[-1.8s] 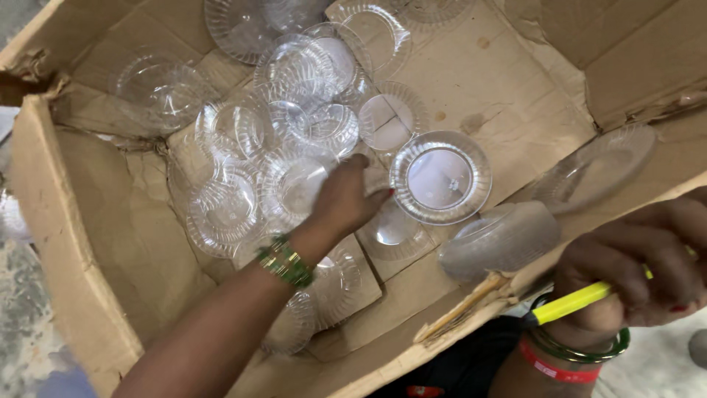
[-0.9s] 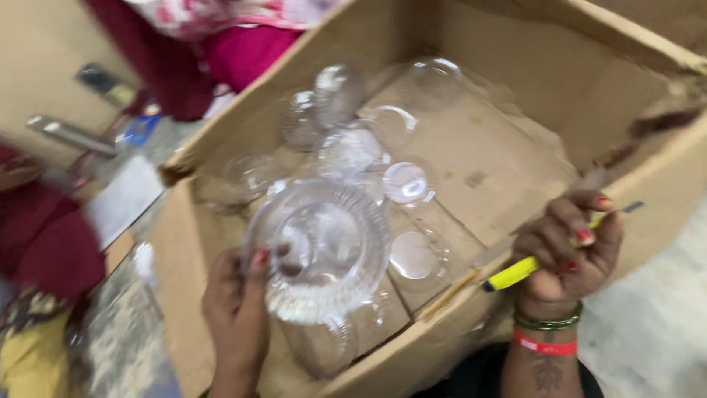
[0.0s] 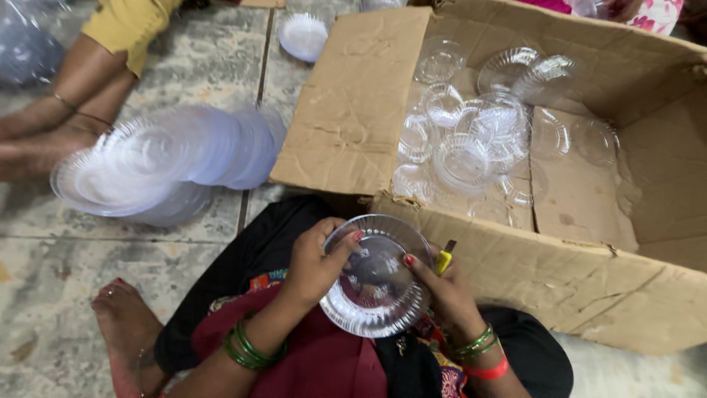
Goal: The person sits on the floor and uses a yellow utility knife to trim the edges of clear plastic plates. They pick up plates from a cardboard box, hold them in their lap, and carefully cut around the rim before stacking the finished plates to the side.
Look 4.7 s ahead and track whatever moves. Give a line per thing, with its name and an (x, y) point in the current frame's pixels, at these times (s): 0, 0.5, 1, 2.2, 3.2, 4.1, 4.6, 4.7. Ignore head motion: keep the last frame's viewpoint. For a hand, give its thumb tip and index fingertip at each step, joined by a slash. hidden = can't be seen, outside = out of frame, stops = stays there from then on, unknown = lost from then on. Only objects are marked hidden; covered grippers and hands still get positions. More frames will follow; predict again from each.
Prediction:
clear plastic plate: (373, 275) (400, 245) (401, 247) (414, 255) (418, 247) (377, 292) (376, 267) (378, 268)
yellow utility knife: (442, 263) (465, 256) (471, 264) (482, 269) (489, 266) (448, 278) stops
left hand: (358, 235)/(357, 235) (376, 285)/(367, 247) (370, 266)/(369, 248) (376, 240)/(380, 222) (376, 241)/(390, 243) (373, 243)/(374, 245) (348, 220)/(355, 227) (351, 223)/(359, 230)
right hand: (411, 261)/(403, 249) (439, 244)/(440, 241) (446, 253)/(440, 244) (463, 247)/(451, 243) (473, 246)/(465, 235) (420, 273)/(414, 241) (418, 276)/(426, 234) (421, 274)/(427, 235)

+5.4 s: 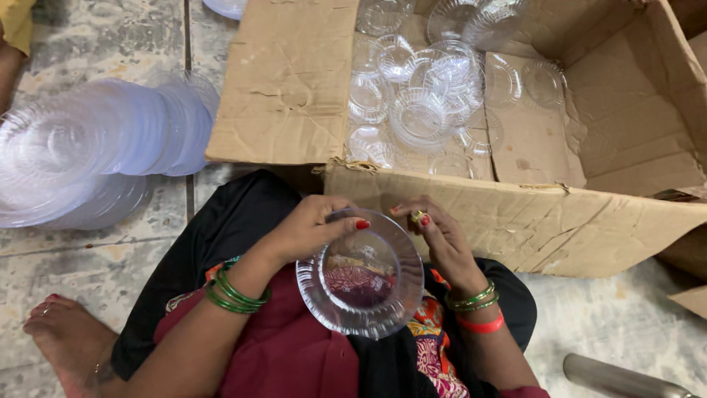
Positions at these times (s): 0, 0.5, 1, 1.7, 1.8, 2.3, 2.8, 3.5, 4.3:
clear plastic plate: (359, 273) (358, 277) (356, 274) (372, 249) (368, 239) (380, 233) (385, 266) (383, 254) (386, 278)
yellow utility knife: (418, 220) (406, 233) (429, 280) (438, 263) (431, 264) (449, 252) (454, 240) (457, 253) (435, 232)
left hand: (358, 222)/(362, 226) (356, 227)/(354, 236) (348, 225)/(348, 231) (338, 213)/(342, 220) (333, 208)/(336, 216) (337, 205)/(341, 211) (388, 223)/(387, 227) (370, 208)/(373, 217) (384, 230)/(391, 234)
right hand: (422, 218)/(398, 214) (407, 233)/(399, 235) (429, 281)/(419, 273) (434, 263)/(427, 256) (430, 265)/(424, 257) (449, 258)/(442, 234) (429, 238)/(420, 211) (430, 250)/(433, 215) (441, 232)/(424, 235)

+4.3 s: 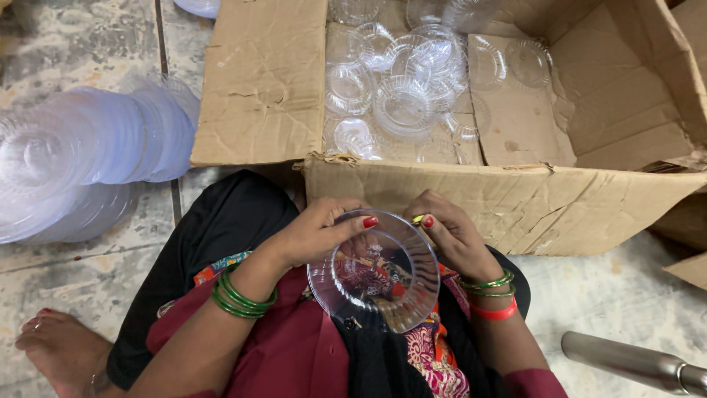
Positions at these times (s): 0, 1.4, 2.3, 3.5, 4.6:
yellow utility knife: (419, 221) (455, 273) (452, 264) (432, 247) (457, 243)
left hand: (369, 222)/(377, 225) (365, 227)/(370, 238) (354, 229)/(364, 235) (371, 236)/(382, 239) (366, 234)/(377, 237)
right hand: (424, 220)/(408, 224) (461, 277)/(440, 266) (453, 274)/(431, 247) (446, 304)/(430, 250) (440, 264)/(428, 255)

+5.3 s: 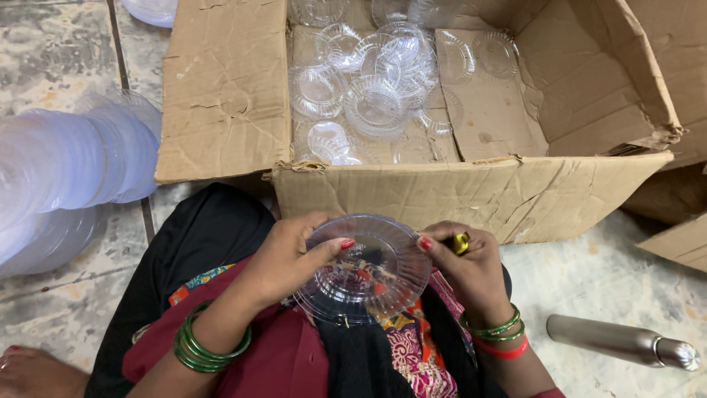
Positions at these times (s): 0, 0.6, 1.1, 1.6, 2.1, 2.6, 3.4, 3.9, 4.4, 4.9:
clear plastic plate: (362, 269) (362, 271) (372, 265) (377, 271) (382, 267) (380, 268) (365, 283) (365, 287) (363, 289) (362, 293)
yellow utility knife: (460, 242) (452, 241) (492, 232) (469, 237) (476, 232) (477, 230) (441, 250) (438, 251) (437, 259) (437, 267)
left hand: (341, 244)/(349, 230) (345, 249)/(353, 241) (347, 247)/(357, 235) (350, 253)/(356, 242) (351, 251)/(361, 245) (350, 252)/(357, 247) (335, 251)/(358, 243) (331, 256)/(358, 245) (329, 259)/(358, 248) (331, 264)/(354, 257)
right hand: (426, 244)/(422, 242) (430, 239)/(420, 230) (461, 226)/(455, 221) (442, 239)/(440, 234) (449, 235)/(448, 230) (452, 229)/(446, 227) (443, 322)/(431, 254) (444, 325)/(432, 254) (439, 329)/(437, 258) (438, 334)/(438, 267)

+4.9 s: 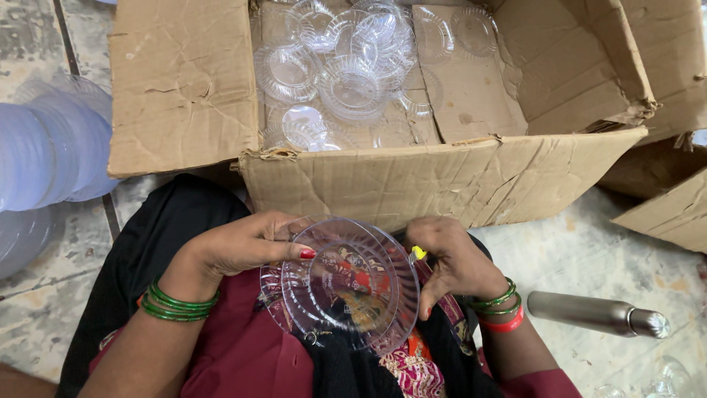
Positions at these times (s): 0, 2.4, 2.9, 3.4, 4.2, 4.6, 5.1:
clear plastic plate: (341, 284) hidden hidden (294, 203) (329, 250) (332, 250) (317, 245)
yellow utility knife: (418, 253) hidden hidden (377, 241) (387, 220) (397, 232) (398, 254)

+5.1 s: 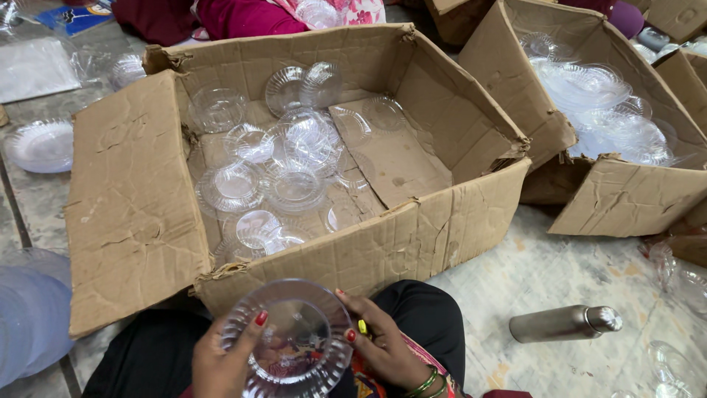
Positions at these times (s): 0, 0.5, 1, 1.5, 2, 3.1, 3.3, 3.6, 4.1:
clear plastic plate: (287, 342) (262, 325) (294, 336) (302, 328) (305, 321) (294, 302) (284, 289) (301, 298) (286, 304)
yellow utility knife: (362, 327) (357, 353) (350, 303) (345, 303) (361, 339) (362, 296) (359, 292) (365, 292) (361, 299)
left hand: (259, 320)/(259, 310) (229, 311)/(228, 304) (265, 313)/(269, 309) (272, 311)/(277, 311) (273, 309)/(278, 307) (276, 316)/(274, 296) (274, 288)/(271, 271) unknown
right hand: (347, 334)/(338, 294) (348, 371)/(335, 310) (349, 374)/(336, 299) (333, 380)/(334, 299) (344, 373)/(356, 321) (348, 299)/(344, 288) (341, 296)/(338, 290) (350, 286)/(344, 290) (338, 302)/(340, 282)

